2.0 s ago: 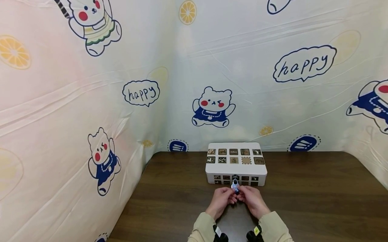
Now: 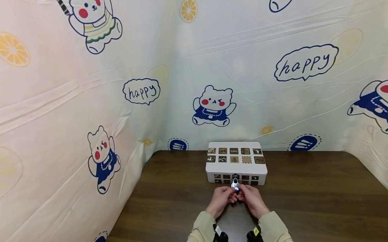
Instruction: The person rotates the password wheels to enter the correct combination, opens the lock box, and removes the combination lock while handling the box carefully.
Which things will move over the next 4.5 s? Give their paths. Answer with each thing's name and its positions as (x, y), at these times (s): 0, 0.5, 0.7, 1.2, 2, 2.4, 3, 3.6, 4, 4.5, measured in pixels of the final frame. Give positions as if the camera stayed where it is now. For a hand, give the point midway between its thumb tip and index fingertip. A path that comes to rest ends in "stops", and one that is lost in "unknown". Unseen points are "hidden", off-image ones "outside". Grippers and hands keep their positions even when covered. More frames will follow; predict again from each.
left hand: (231, 191) (231, 191) (231, 191) (231, 191) (228, 187) (229, 186) (229, 185) (228, 184) (227, 182) (225, 179)

